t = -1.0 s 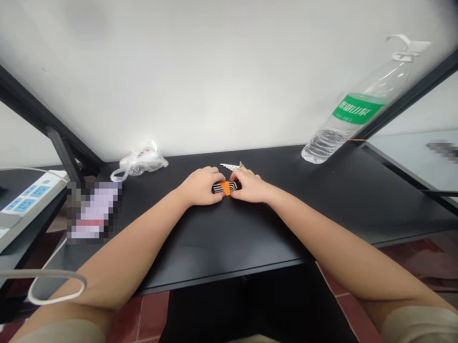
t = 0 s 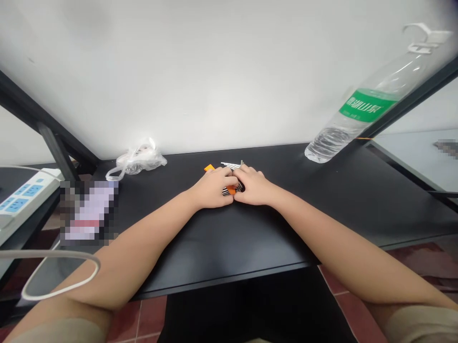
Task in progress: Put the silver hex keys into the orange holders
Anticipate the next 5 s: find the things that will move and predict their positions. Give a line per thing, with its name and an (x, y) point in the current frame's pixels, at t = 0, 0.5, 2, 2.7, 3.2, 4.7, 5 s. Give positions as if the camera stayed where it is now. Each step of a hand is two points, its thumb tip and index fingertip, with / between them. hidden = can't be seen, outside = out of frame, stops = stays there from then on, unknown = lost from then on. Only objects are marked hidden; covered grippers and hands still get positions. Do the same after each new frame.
orange hex key holder: (232, 191) (233, 193) (228, 198) (227, 194) (228, 199) hidden hidden
bunch of silver hex keys: (230, 191) (232, 194) (237, 190) (235, 191) (236, 193) (239, 189) (238, 189)
left hand: (231, 195)/(235, 192) (234, 196)/(236, 201) (220, 195)/(224, 197) (227, 201)/(229, 197) (228, 204)/(225, 198) (232, 192)/(228, 192) (230, 173)/(222, 180)
right hand: (236, 194)/(235, 186) (237, 196)/(238, 186) (236, 197)/(238, 188) (236, 196)/(236, 190) (234, 197)/(236, 189) (249, 190)/(247, 189) (247, 189)/(245, 188)

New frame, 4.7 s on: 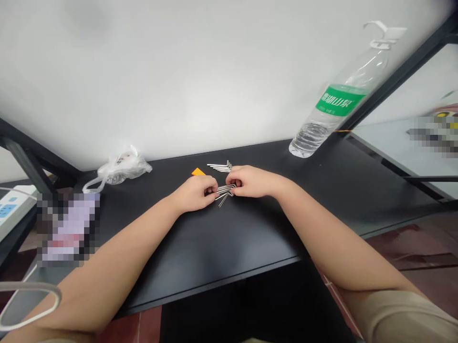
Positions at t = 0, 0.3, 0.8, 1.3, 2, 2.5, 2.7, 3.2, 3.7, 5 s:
orange hex key holder: hidden hidden (163, 221) (161, 223) (196, 190) (197, 175) (191, 175) (194, 181) stops
silver hex key: hidden hidden hidden hidden hidden (227, 181) (227, 182) (210, 172) (211, 172) hidden
left hand: (218, 195)/(214, 196) (213, 177)/(207, 185) (191, 155)/(182, 164) (174, 213)/(157, 203) (200, 194)/(204, 184) (199, 181)/(200, 169) (200, 185)/(197, 165) (205, 190)/(203, 173) (206, 192)/(204, 174) (205, 192)/(203, 179)
right hand: (235, 192)/(233, 191) (233, 191)/(231, 190) (234, 193)/(232, 189) (236, 190)/(234, 185) (244, 181)/(241, 181) (241, 184)/(242, 181) (241, 182)/(239, 179) (226, 171)/(217, 173) (228, 171)/(218, 173) (239, 182)/(238, 185)

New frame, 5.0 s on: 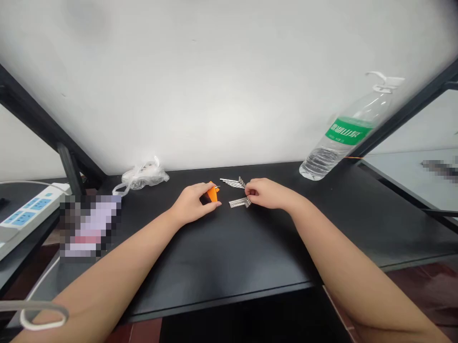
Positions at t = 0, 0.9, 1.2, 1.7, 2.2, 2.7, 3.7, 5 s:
orange hex key holder: (213, 194) (211, 195) (213, 196) (216, 199) (212, 196) (211, 194) (218, 203) (213, 195)
left hand: (219, 204)/(218, 191) (219, 204)/(217, 193) (221, 207)/(218, 196) (222, 209)/(220, 198) (218, 203)/(223, 187) (218, 203)/(217, 179) (223, 211)/(223, 197) (219, 206)/(217, 183)
right hand: (251, 198)/(250, 200) (240, 192)/(236, 192) (239, 189)/(233, 191) (228, 198)/(223, 201) (248, 200)/(245, 202) (242, 196)/(238, 195) (227, 202)/(221, 207) (240, 199)/(241, 200)

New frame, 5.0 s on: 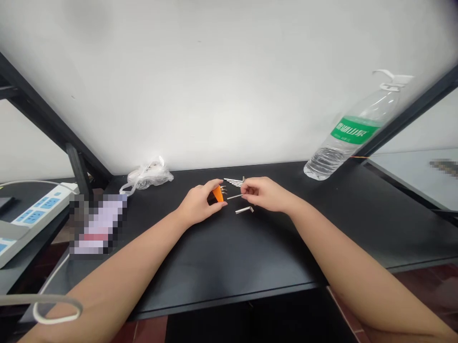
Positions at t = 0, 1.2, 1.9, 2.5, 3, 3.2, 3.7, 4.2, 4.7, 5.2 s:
left hand: (224, 205)/(223, 183) (226, 204)/(224, 184) (222, 197)/(229, 190) (225, 202)/(226, 181) stops
right hand: (246, 198)/(247, 199) (237, 197)/(236, 200) (255, 205)/(253, 210) (259, 214)/(258, 212) (244, 200)/(243, 202) (244, 197)/(242, 200) (243, 197)/(242, 202) (243, 197)/(239, 202) stops

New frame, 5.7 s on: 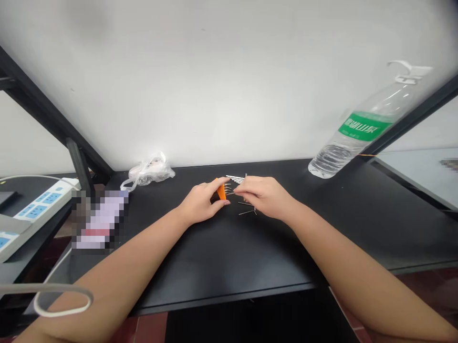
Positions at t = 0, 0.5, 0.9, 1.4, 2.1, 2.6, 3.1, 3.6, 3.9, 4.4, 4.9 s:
thin silver hex key: (246, 204) (246, 204) (246, 204) (244, 203) (242, 203) (236, 200) (230, 196) (231, 197) (231, 194) (229, 196) (231, 192)
right hand: (242, 192)/(235, 198) (245, 193)/(242, 198) (244, 192)/(237, 197) (234, 200)/(229, 206) (244, 198)/(245, 199) (246, 201)/(246, 203) (239, 199)/(241, 203) (238, 198)/(235, 205) (239, 194)/(236, 201) (237, 196)/(233, 205) (240, 194)/(241, 196)

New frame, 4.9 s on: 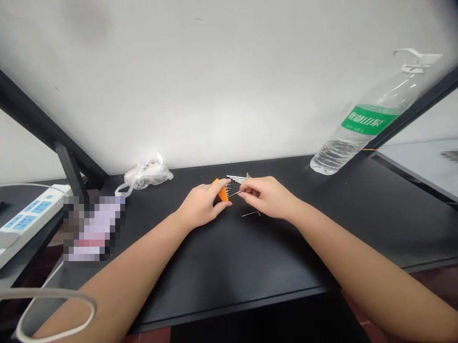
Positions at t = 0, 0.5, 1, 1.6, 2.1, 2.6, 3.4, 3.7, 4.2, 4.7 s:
orange hex key holder: (223, 194) (223, 195) (222, 193) (222, 195) (223, 197) (223, 196) (220, 192) (210, 186) (203, 183) (195, 181)
orange hex key holder: (216, 182) (216, 182) (216, 182) (216, 182) (216, 182) (216, 182) (219, 184) (220, 185) (225, 192) (224, 197)
thin silver hex key: (250, 214) (250, 214) (249, 215) (240, 210) (233, 204) (232, 202) hidden hidden hidden hidden
left hand: (229, 204)/(229, 182) (229, 204)/(229, 183) (226, 201)/(229, 182) (226, 205)/(229, 183) (228, 206)/(230, 183) (228, 206)/(229, 183) (224, 201)/(226, 180) (214, 191)/(218, 177) (200, 188)/(206, 172) (221, 199)/(226, 198)
right hand: (243, 195)/(244, 198) (236, 199)/(235, 204) (260, 216)/(259, 217) (247, 206)/(246, 208) (248, 206)/(248, 210) (248, 205)/(246, 211) (232, 204)/(225, 205) (227, 215)/(218, 191) (251, 186)/(245, 182) (257, 194)/(257, 197)

